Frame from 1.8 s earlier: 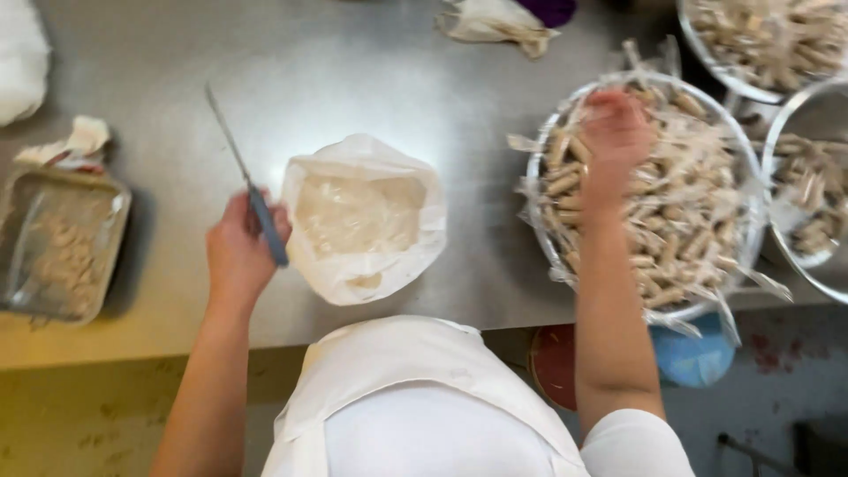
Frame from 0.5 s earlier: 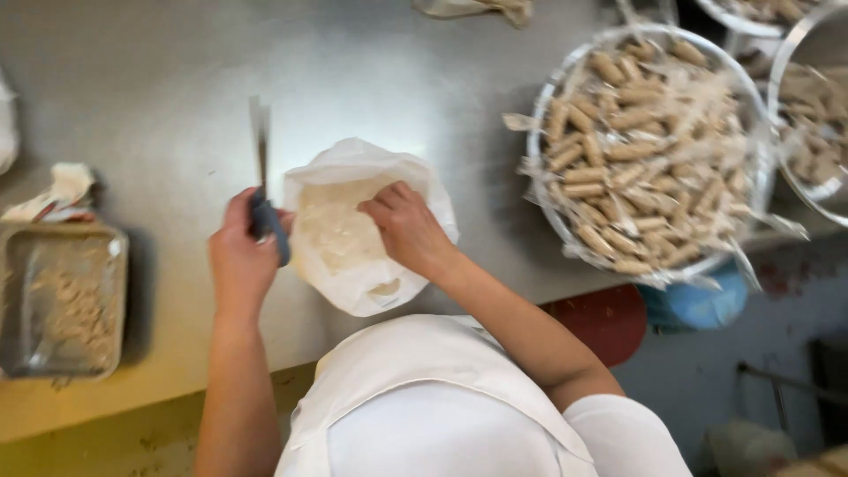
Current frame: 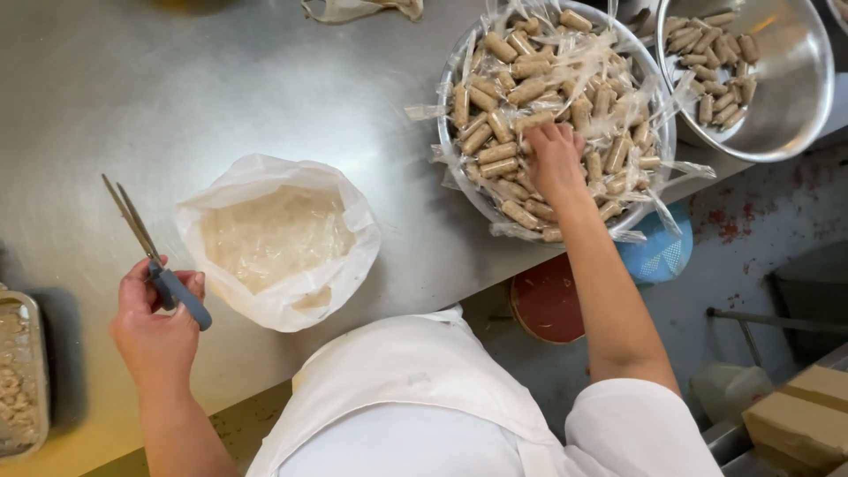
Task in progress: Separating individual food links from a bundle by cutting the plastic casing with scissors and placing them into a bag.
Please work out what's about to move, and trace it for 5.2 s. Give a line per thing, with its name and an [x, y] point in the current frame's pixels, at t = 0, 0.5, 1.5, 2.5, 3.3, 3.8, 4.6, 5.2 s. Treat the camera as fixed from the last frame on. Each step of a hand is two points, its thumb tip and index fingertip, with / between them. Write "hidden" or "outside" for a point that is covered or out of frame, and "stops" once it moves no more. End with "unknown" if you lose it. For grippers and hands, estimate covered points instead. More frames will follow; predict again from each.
blue-handled scissors: [158, 268] [234, 258] [301, 228] [349, 298] [295, 325] [283, 320] [291, 329] [293, 325]
bunch of plastic-cased sausage links: hidden [588, 88] [722, 75] [399, 178] [336, 223] [322, 248] [331, 225] [324, 239]
left hand: [195, 281]/[164, 263] [264, 271]/[237, 254] [325, 243]/[298, 223] [370, 326]/[351, 316] [306, 357]/[298, 346] [294, 346]/[295, 343] [307, 355]/[305, 357] [307, 349]/[301, 348]
right hand: [541, 158]/[523, 134] [599, 108]/[580, 89] [718, 73]/[718, 51] [390, 215]/[387, 169] [354, 246]/[334, 219] [344, 258]/[311, 238] [354, 230]/[336, 222] [350, 234]/[331, 232]

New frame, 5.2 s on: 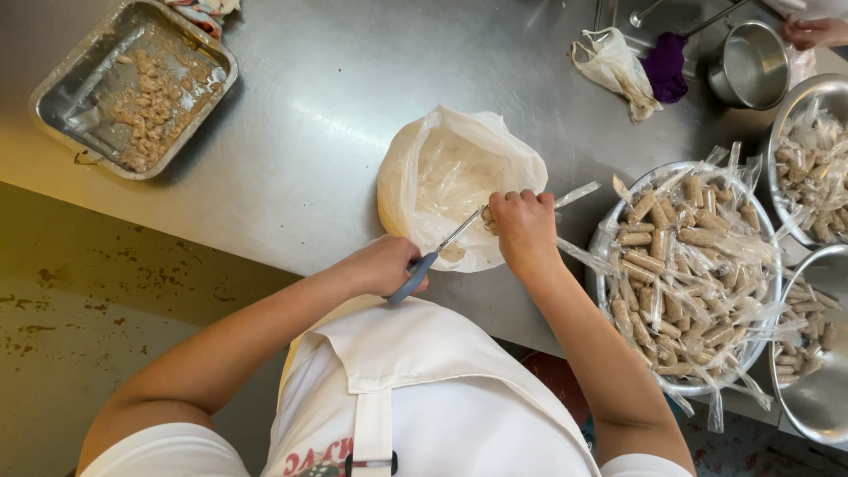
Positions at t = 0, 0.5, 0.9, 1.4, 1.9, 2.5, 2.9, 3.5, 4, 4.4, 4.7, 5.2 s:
blue-handled scissors: [431, 258] [437, 249] [480, 269] [480, 263] [476, 262] [474, 254] [470, 257] [457, 251] [448, 247] [449, 249] [420, 224] [451, 213]
bunch of plastic-cased sausage links: [493, 216] [504, 215] [565, 168] [566, 173] [560, 174] [549, 179] [544, 183] [528, 188] [510, 189] [519, 187] [569, 212] outside
left hand: [430, 285]/[415, 279] [427, 281]/[427, 276] [483, 300]/[485, 312] [487, 286]/[482, 300] [483, 289]/[479, 303] [481, 280]/[475, 293] [479, 281]/[473, 296] [467, 274]/[465, 287] [456, 262]/[456, 277] [456, 270]/[455, 283] [430, 239]/[433, 250] [457, 232]/[457, 242]
right hand: [515, 229]/[504, 216] [507, 243]/[503, 222] [564, 163]/[563, 150] [568, 168]/[573, 149] [564, 169]/[568, 151] [548, 175]/[553, 158] [541, 176]/[545, 160] [516, 182]/[528, 167] [500, 185]/[515, 171] [526, 182]/[525, 170] [587, 210]/[584, 201] [764, 331]/[759, 330]

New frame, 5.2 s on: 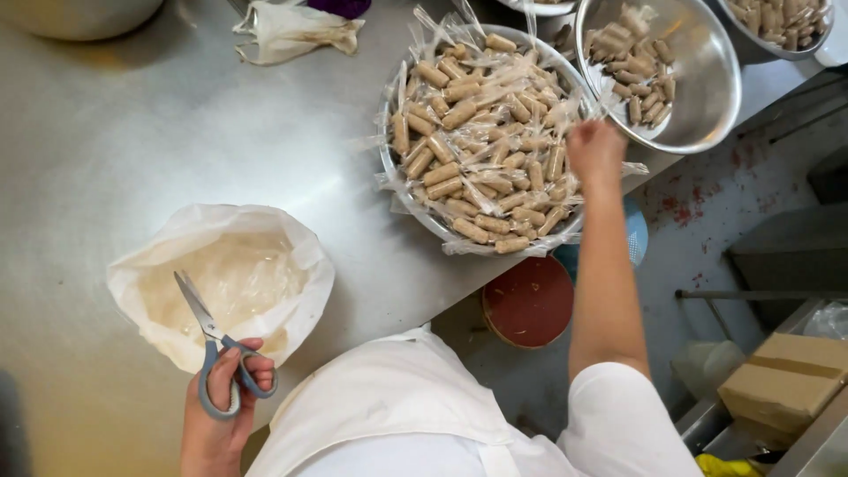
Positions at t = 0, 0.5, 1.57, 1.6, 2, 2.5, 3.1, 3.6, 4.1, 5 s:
blue-handled scissors: [216, 338] [283, 293] [308, 279] [309, 279] [313, 278] [327, 339] [264, 347] [262, 357] [245, 367] [254, 372]
bunch of plastic-cased sausage links: hidden [536, 169] [532, 100] [531, 98] [518, 95] [463, 121] [288, 253] [283, 272] [283, 279] [277, 283]
left hand: [235, 348]/[257, 343] [302, 299]/[317, 302] [327, 284]/[339, 286] [328, 283]/[339, 285] [332, 285]/[343, 287] [345, 338]/[339, 319] [287, 374]/[273, 377] [278, 385]/[270, 383] [267, 391]/[261, 397] [270, 400]/[259, 402]
right hand: [573, 133]/[573, 133] [534, 187]/[545, 164] [523, 118]/[539, 85] [525, 121]/[540, 86] [521, 118]/[522, 91] [429, 152]/[450, 117] [291, 287]/[279, 253] [296, 296]/[281, 271] [300, 303]/[285, 277] [300, 296]/[281, 277]

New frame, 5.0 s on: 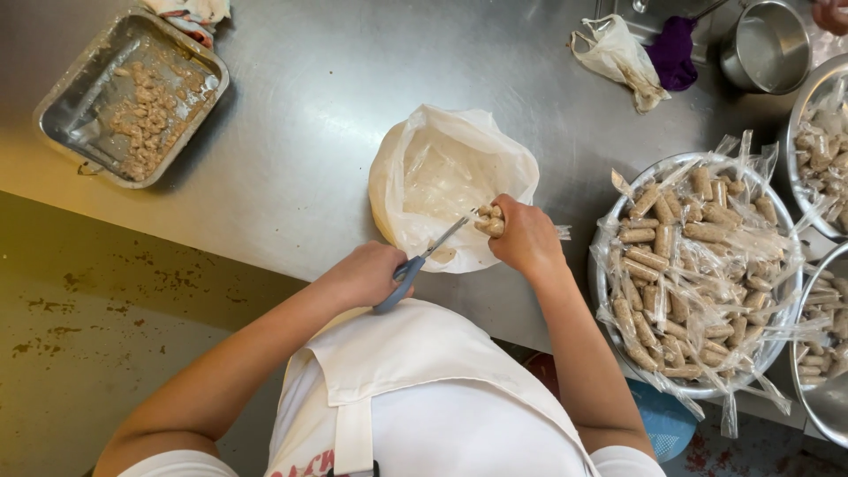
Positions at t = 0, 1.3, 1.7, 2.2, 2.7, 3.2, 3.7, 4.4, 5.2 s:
blue-handled scissors: [420, 261] [423, 261] [421, 243] [471, 268] [468, 266] [463, 256] [456, 256] [447, 256] [451, 227]
bunch of plastic-cased sausage links: [490, 220] [490, 217] [510, 198] [550, 172] [539, 182] [536, 185] [535, 184] [521, 195] outside
left hand: [418, 291]/[398, 283] [421, 290]/[412, 286] [426, 273]/[424, 280] [475, 295]/[473, 310] [476, 292]/[471, 307] [470, 283]/[466, 297] [466, 280]/[458, 293] [456, 281]/[454, 292] [456, 248]/[456, 261]
right hand: [498, 244]/[495, 219] [501, 242]/[499, 221] [492, 224]/[498, 194] [543, 166]/[546, 147] [531, 176]/[538, 160] [528, 178]/[537, 164] [539, 179]/[535, 165] [514, 186]/[524, 179] [843, 265]/outside

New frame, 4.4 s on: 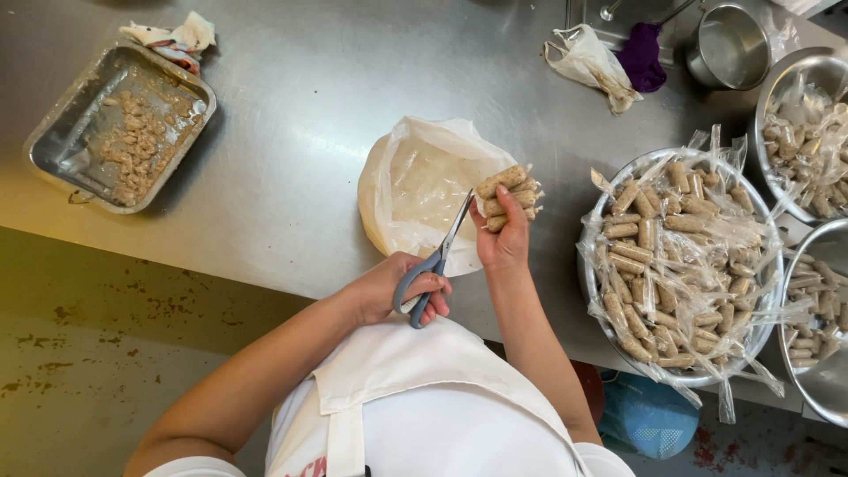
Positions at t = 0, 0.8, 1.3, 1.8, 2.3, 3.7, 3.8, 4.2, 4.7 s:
blue-handled scissors: [437, 258] [440, 231] [476, 236] [508, 237] [514, 226] [504, 261] [483, 256] [430, 255] [424, 269]
bunch of plastic-cased sausage links: [506, 197] outside hidden hidden hidden hidden hidden hidden hidden
bunch of plastic-cased sausage links: hidden hidden [788, 197] [720, 188] [778, 186] [629, 200] [582, 209] [501, 216] [485, 216]
left hand: [447, 282]/[446, 294] [446, 252]/[447, 264] [485, 253]/[486, 264] [519, 251]/[513, 262] [528, 242]/[520, 252] [502, 299]/[488, 273] [473, 288]/[463, 265] [433, 284]/[418, 282] [420, 300]/[409, 292]
right hand: [498, 188]/[508, 182] [816, 245]/outside [793, 219]/[781, 201] [706, 222]/[721, 185] [763, 192]/[793, 187] [598, 210]/[620, 205] [553, 215]/[573, 220] [486, 235]/[499, 210] [487, 238]/[486, 207]

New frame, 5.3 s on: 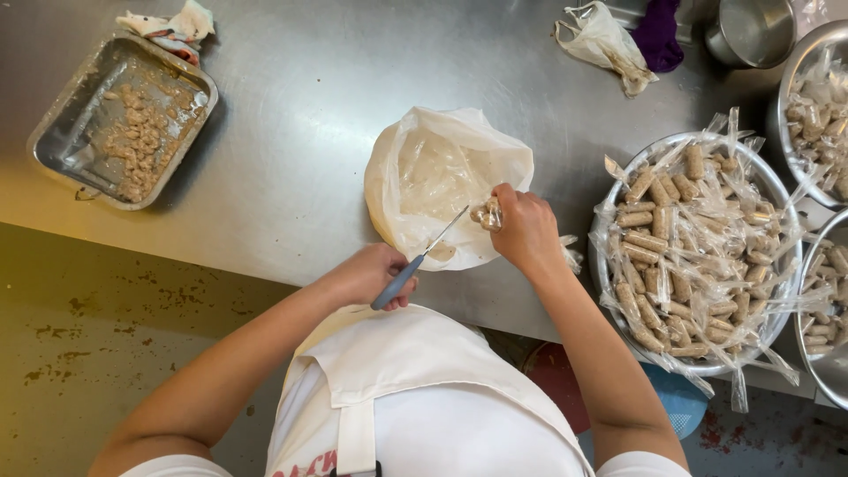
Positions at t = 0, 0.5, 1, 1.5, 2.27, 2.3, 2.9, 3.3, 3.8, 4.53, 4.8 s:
blue-handled scissors: [419, 260] [424, 259] [421, 258] [478, 278] [467, 266] [467, 269] [463, 269] [453, 269] [441, 256] [437, 100] [412, 70]
bunch of plastic-cased sausage links: [489, 215] [479, 216] [479, 224] [565, 171] [554, 183] [556, 184] [539, 199] [534, 202] [577, 217] hidden hidden
left hand: [415, 289]/[414, 288] [424, 290]/[424, 290] [420, 285]/[416, 289] [479, 311]/[476, 326] [475, 293]/[471, 309] [474, 296]/[470, 312] [473, 290]/[474, 310] [461, 289]/[462, 304] [447, 272]/[449, 288] [422, 138]/[422, 97] [414, 102]/[410, 62]
right hand: [502, 222]/[499, 203] [496, 209]/[493, 198] [494, 219]/[486, 203] [553, 166]/[564, 146] [544, 179]/[558, 160] [546, 179]/[558, 161] [528, 191]/[540, 177] [523, 196]/[533, 181] [587, 209]/[581, 204] [468, 187]/[462, 166] [439, 204]/[440, 183]

